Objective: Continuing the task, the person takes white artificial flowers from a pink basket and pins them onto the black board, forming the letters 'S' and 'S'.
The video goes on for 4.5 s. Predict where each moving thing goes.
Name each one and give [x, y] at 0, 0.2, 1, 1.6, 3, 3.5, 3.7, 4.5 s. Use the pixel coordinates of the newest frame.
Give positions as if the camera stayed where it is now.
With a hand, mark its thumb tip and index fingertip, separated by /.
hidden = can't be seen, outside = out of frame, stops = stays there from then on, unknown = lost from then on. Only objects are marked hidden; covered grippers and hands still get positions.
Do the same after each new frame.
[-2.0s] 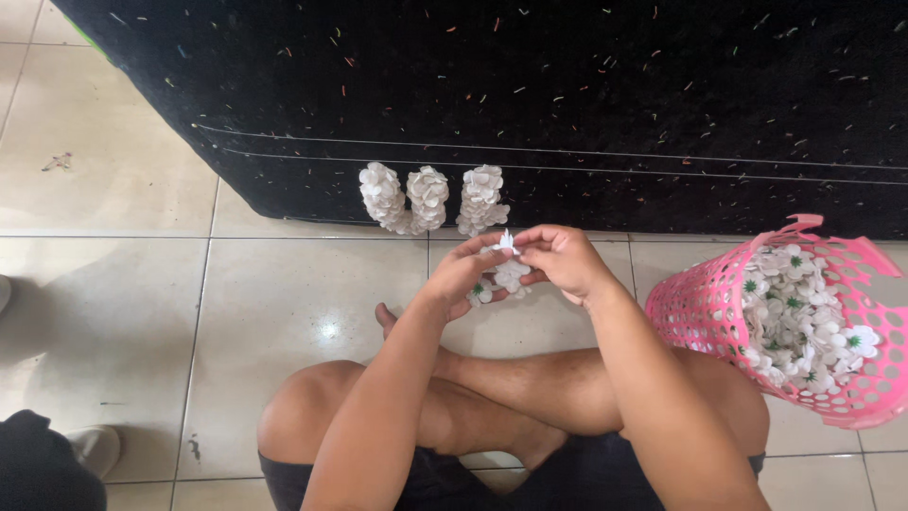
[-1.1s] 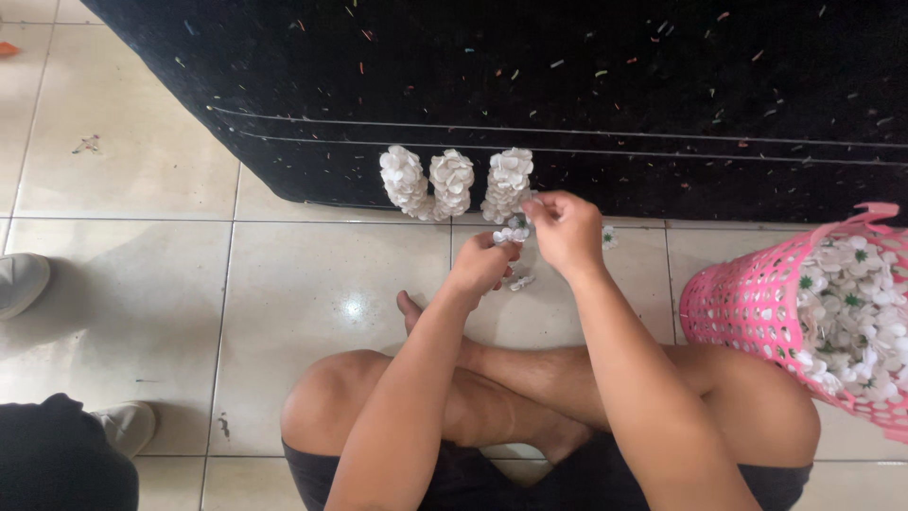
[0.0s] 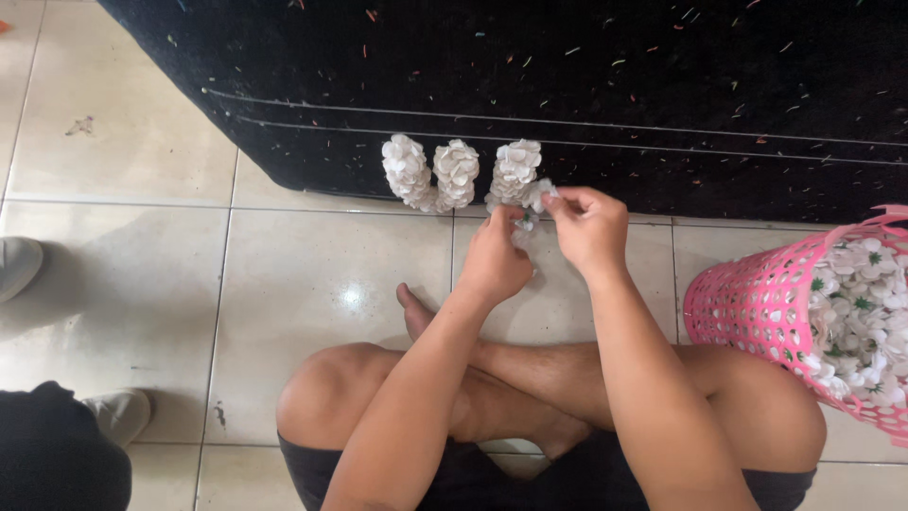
white flower with green center: [615, 232] [615, 232] [615, 232] [539, 235] hidden hidden hidden hidden
left hand: [519, 254]/[522, 223] [522, 240]/[524, 215] [507, 294]/[523, 282] [530, 250]/[531, 236] [523, 228]/[520, 201] [520, 228]/[520, 203] [521, 225]/[526, 205] [505, 303]/[510, 298]
right hand: [545, 202]/[552, 198] [549, 204]/[562, 207] [593, 248]/[644, 226] [542, 222]/[546, 219] [551, 193]/[560, 201] [555, 169]/[563, 172] [547, 190]/[558, 190] [521, 258]/[525, 226]

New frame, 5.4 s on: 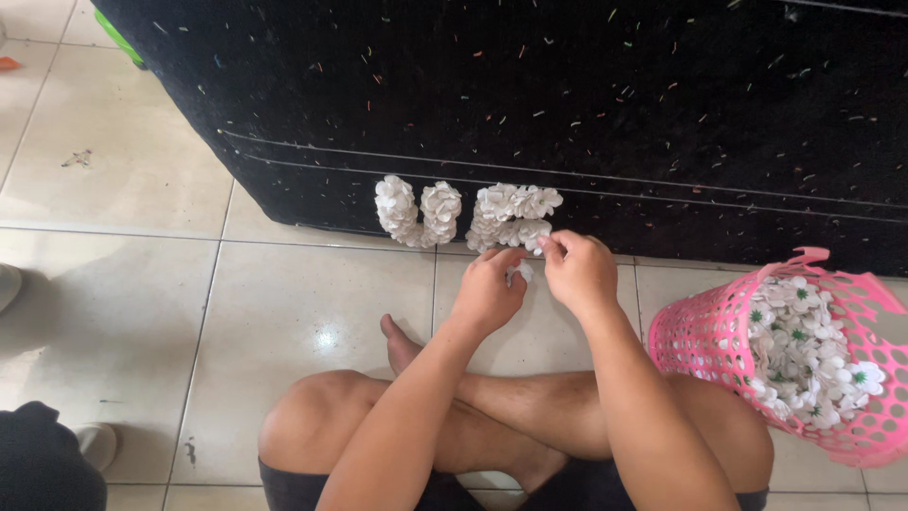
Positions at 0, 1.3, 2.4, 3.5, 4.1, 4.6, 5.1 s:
bunch of white artificial flowers: hidden hidden [846, 350] [534, 273] [530, 274] [517, 259] [517, 245]
left hand: [517, 283]/[525, 262] [527, 291]/[539, 260] [527, 291]/[534, 270] [541, 293]/[535, 277] [543, 291]/[542, 294] [523, 272]/[530, 288] [528, 264]/[535, 272]
right hand: [544, 246]/[551, 248] [555, 227]/[578, 232] [824, 376]/[841, 361] [558, 296]/[549, 255] [538, 280]/[543, 281] [544, 228]/[546, 224] [527, 249]/[541, 245]

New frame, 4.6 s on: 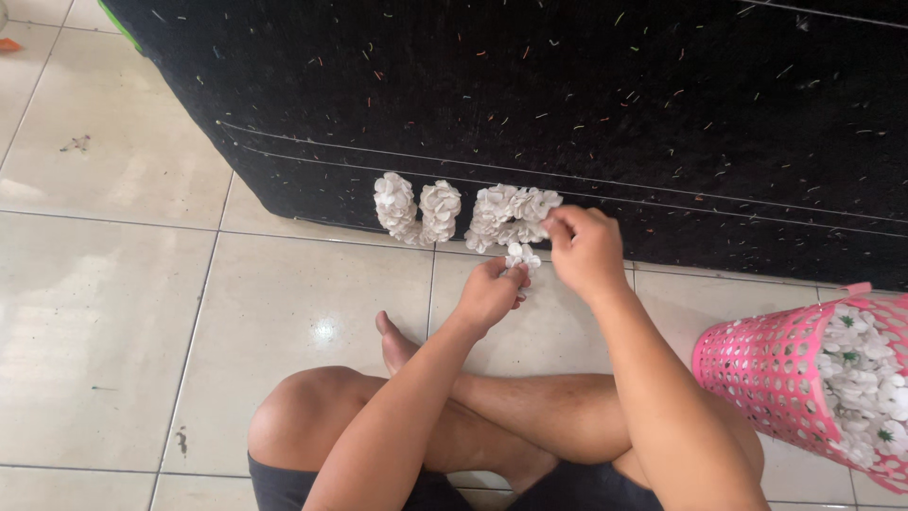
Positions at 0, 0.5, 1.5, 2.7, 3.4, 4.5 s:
bunch of white artificial flowers: [521, 258] [521, 244] [531, 259] [568, 260] [560, 267] hidden
white flower with green center: hidden hidden hidden [501, 285] [501, 285] [570, 255]
left hand: [526, 272]/[532, 288] [531, 264]/[538, 273] [530, 264]/[529, 264] [559, 267]/[556, 264] [562, 282]/[553, 276] [573, 268]/[566, 266]
right hand: [549, 228]/[551, 224] [531, 249]/[545, 245] [559, 215]/[585, 226] [581, 272]/[576, 265] [567, 277]/[566, 270] [580, 266]/[579, 261]

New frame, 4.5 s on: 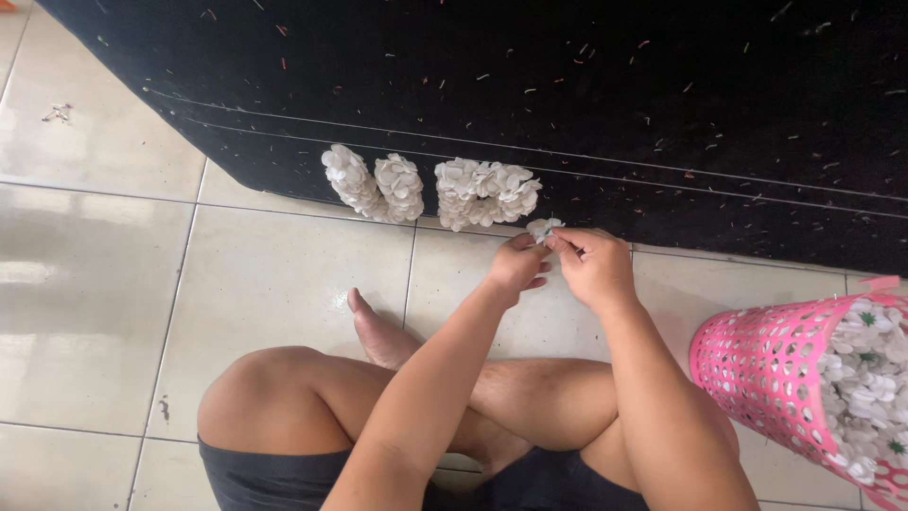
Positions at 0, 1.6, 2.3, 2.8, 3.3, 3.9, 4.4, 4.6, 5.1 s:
bunch of white artificial flowers: hidden [823, 323] [529, 248] [518, 255] [517, 267] [519, 253] [525, 250] [554, 223] [555, 220]
white flower with green center: hidden hidden hidden hidden hidden hidden [426, 315] [426, 315] [456, 299]
left hand: [552, 248]/[548, 245] [551, 308]/[555, 297] [524, 262]/[519, 264] [517, 269]/[516, 263] [523, 267]/[522, 255] [531, 265]/[526, 251] [537, 268]/[522, 244] [535, 280]/[546, 238] [445, 334]/[441, 311]
right hand: [554, 246]/[552, 241] [875, 376]/[853, 337] [545, 259]/[549, 250] [559, 235]/[570, 235] [557, 239]/[556, 234] [551, 247]/[546, 240] [528, 265]/[538, 253] [562, 231]/[566, 228] [509, 331]/[541, 322]

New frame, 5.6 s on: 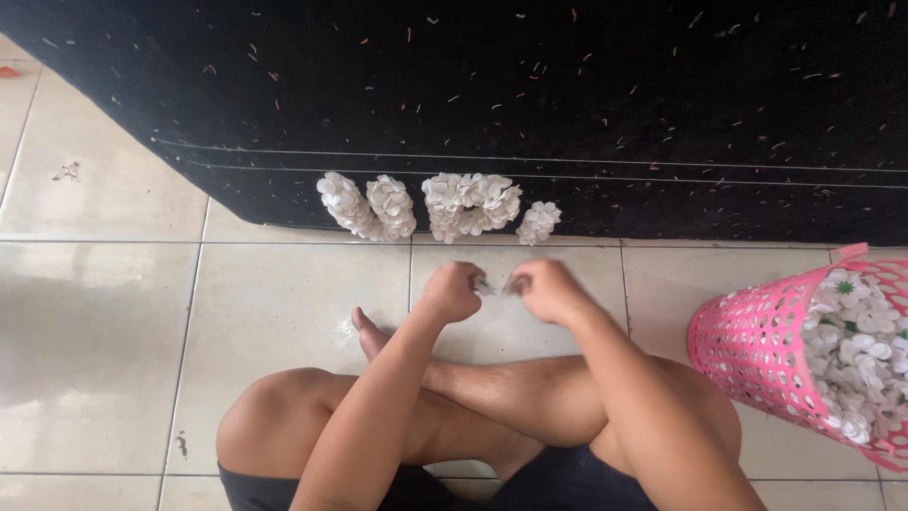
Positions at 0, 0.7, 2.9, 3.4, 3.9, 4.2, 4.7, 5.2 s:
white flower with green center: [508, 285] [546, 230] hidden hidden hidden hidden hidden hidden
white flower with green center: [482, 285] [515, 252] hidden hidden hidden hidden hidden hidden
bunch of white artificial flowers: hidden hidden hidden [853, 337] [562, 247] [497, 254] [524, 256] [554, 226]
left hand: [474, 301]/[485, 288] [518, 269]/[514, 278] unknown
right hand: [526, 293]/[512, 295] [550, 226]/[554, 224] unknown

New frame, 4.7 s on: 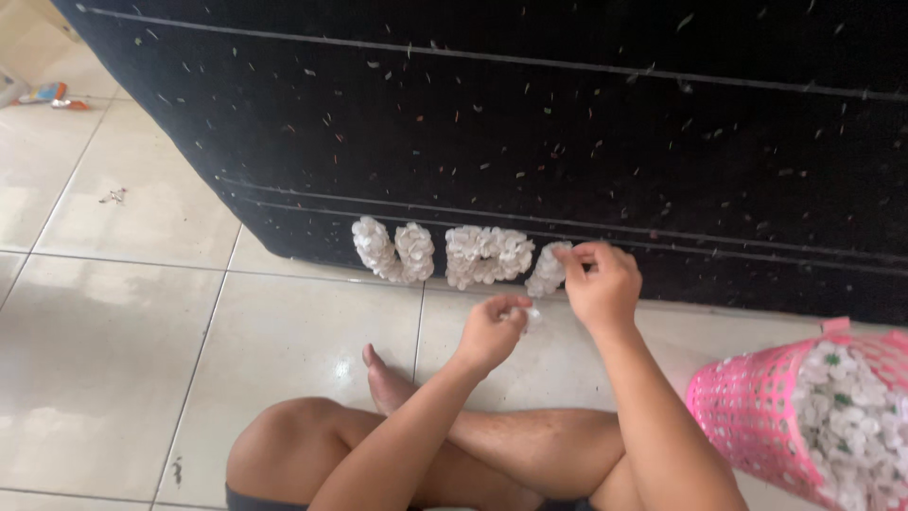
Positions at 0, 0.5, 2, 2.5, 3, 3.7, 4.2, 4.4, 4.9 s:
bunch of white artificial flowers: [526, 314] [555, 288] hidden hidden hidden hidden hidden hidden hidden
bunch of white artificial flowers: hidden hidden hidden hidden [535, 332] [496, 334] [503, 336] [504, 330] [511, 346]
left hand: [523, 327]/[531, 318] [522, 333]/[530, 319] [521, 318]/[553, 247] [509, 357]/[514, 325] [528, 320]/[532, 307] [507, 326]/[505, 328] [513, 331]/[514, 326] [514, 332]/[511, 324] [516, 344]/[528, 335]
right hand: [561, 264]/[574, 269] [559, 288]/[564, 295] unknown

